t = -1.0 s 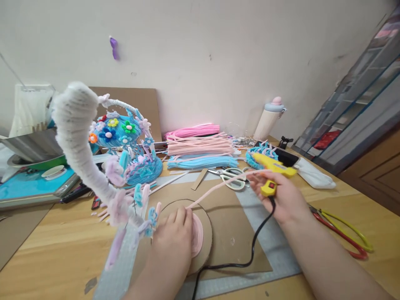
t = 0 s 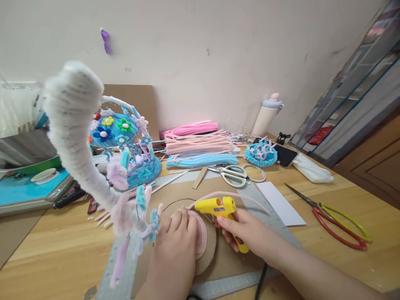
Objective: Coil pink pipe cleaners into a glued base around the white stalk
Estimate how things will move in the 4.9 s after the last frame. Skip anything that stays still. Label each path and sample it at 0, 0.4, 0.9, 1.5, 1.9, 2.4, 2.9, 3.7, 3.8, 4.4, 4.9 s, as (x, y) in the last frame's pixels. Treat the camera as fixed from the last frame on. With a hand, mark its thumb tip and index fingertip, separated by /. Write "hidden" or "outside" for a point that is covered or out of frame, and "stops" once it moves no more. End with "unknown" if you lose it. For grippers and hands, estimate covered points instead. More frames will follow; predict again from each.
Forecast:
yellow hot glue gun: (224, 210) (221, 211) (221, 210) (216, 207) (219, 208) (231, 213) (240, 223) (245, 243) (251, 237) (263, 227) (262, 223)
long pink pipe cleaner: (238, 195) (238, 195) (238, 195) (238, 195) (238, 195) (238, 195) (238, 195) (238, 195) (238, 195) (238, 195) (223, 195)
left hand: (187, 231)/(194, 218) (186, 231)/(193, 216) (183, 230)/(192, 215) (182, 230)/(193, 221) (182, 230)/(192, 218) (180, 231)/(191, 219) (181, 230)/(191, 220) (183, 230)/(191, 222) (181, 232)/(190, 222) (180, 233)/(192, 222) (203, 239)/(195, 220)
right hand: (215, 217)/(217, 224) (213, 213)/(216, 224) (213, 216)/(215, 222) (211, 216)/(216, 223) (212, 216)/(216, 220) (224, 222)/(225, 222) (234, 232)/(242, 244) (242, 255)/(233, 246) (246, 245)/(243, 254) (269, 219)/(289, 237) (234, 195)/(219, 189)

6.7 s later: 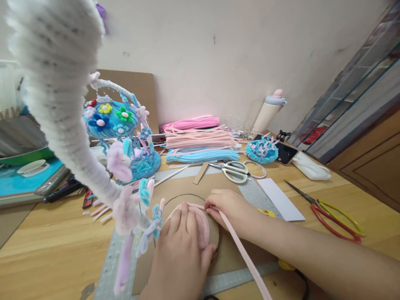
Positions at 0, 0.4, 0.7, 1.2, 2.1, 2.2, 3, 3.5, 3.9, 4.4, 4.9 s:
yellow hot glue gun: (267, 214) (267, 214) (267, 214) (267, 214) (267, 214) (267, 214) (270, 227) (269, 225) (259, 221) stops
white flowered stalk on round cardboard base with pink coil: (191, 231) (191, 231) (191, 231) (191, 231) (191, 231) (191, 231) (191, 231) (187, 232) (180, 213) (191, 211) (191, 211)
long pink pipe cleaner: (236, 240) (240, 245) (242, 248) (243, 256) (237, 266) (240, 267) (266, 273) (266, 273) (266, 273) outside (196, 245)
left hand: (209, 241)/(197, 213) (210, 234)/(196, 206) (212, 233)/(196, 206) (208, 228)/(198, 210) (201, 223)/(193, 204) (201, 223)/(197, 208) unknown
right hand: (211, 209)/(206, 211) (210, 215)/(205, 215) (213, 219)/(204, 218) (218, 230)/(210, 230) (218, 227)/(212, 232) (219, 228)/(212, 232) (281, 242)/(281, 243) (272, 259)/(264, 249) (252, 261)/(237, 244) (215, 256)/(201, 258) (225, 235)/(208, 225)

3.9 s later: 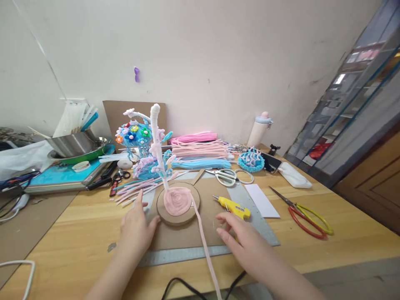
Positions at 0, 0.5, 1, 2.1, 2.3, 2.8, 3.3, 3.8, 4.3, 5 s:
white flowered stalk on round cardboard base with pink coil: (177, 202) (185, 199) stops
long pink pipe cleaner: (206, 247) (194, 256) (186, 219) (163, 199) (162, 198) (163, 191) (167, 187) (163, 189) stops
left hand: (156, 214)/(142, 191) (177, 216)/(172, 203) (168, 227)/(184, 222) (159, 201)/(168, 205) (160, 199)/(167, 202) (174, 210)/(176, 212) (175, 211)/(177, 215) (175, 210)/(183, 213) (178, 213)/(188, 215) (177, 211)/(185, 218)
right hand: (220, 228)/(214, 221) (197, 226)/(188, 228) (207, 216)/(196, 210) (199, 218)/(188, 207) (199, 220)/(187, 208) (200, 223)/(183, 209) stops

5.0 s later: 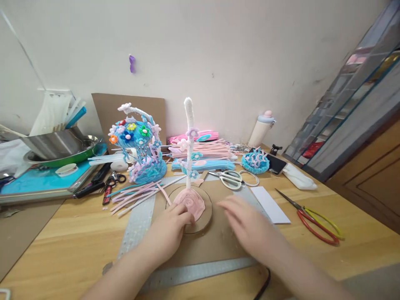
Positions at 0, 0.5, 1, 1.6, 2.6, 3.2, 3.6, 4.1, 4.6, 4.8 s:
left hand: (183, 222)/(193, 229) (187, 220)/(193, 227) (185, 222)/(200, 222) (186, 223)/(200, 223) (185, 223)/(200, 223) (187, 224)/(198, 224) (185, 219)/(189, 223) (179, 220)/(179, 223) (176, 217)/(175, 222) (180, 218)/(180, 221)
right hand: (230, 210)/(217, 205) (215, 230)/(196, 217) (216, 227)/(198, 210) (215, 222)/(200, 208) (217, 218)/(206, 212) (211, 228)/(206, 229) (204, 230)/(197, 226) (198, 235)/(187, 226) stops

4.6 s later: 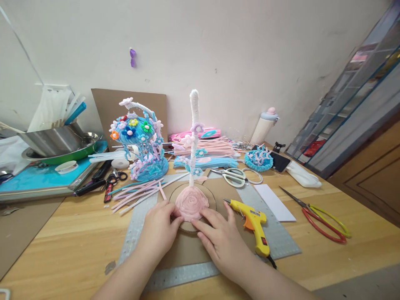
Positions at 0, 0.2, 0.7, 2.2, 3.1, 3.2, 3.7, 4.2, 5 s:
left hand: (180, 216)/(179, 220) (184, 216)/(184, 220) (188, 217)/(189, 219) stops
right hand: (201, 231)/(190, 223) (201, 233)/(190, 223) (217, 221)/(208, 211) (217, 218)/(209, 209) (204, 229)/(196, 222) (203, 231)/(195, 223) (211, 226)/(205, 227) (216, 225)/(209, 219) (218, 216)/(218, 219)

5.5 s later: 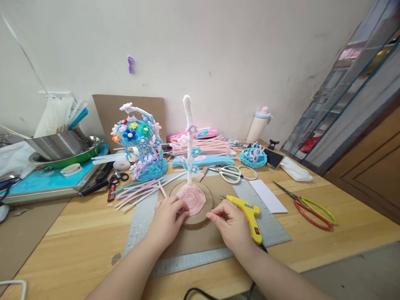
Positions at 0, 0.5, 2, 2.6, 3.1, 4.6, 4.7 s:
right hand: (209, 212)/(213, 218) (213, 213)/(206, 197) (209, 216)/(204, 196) (209, 218)/(203, 197) (217, 204)/(213, 198) (211, 227)/(201, 211) (200, 235)/(190, 217)

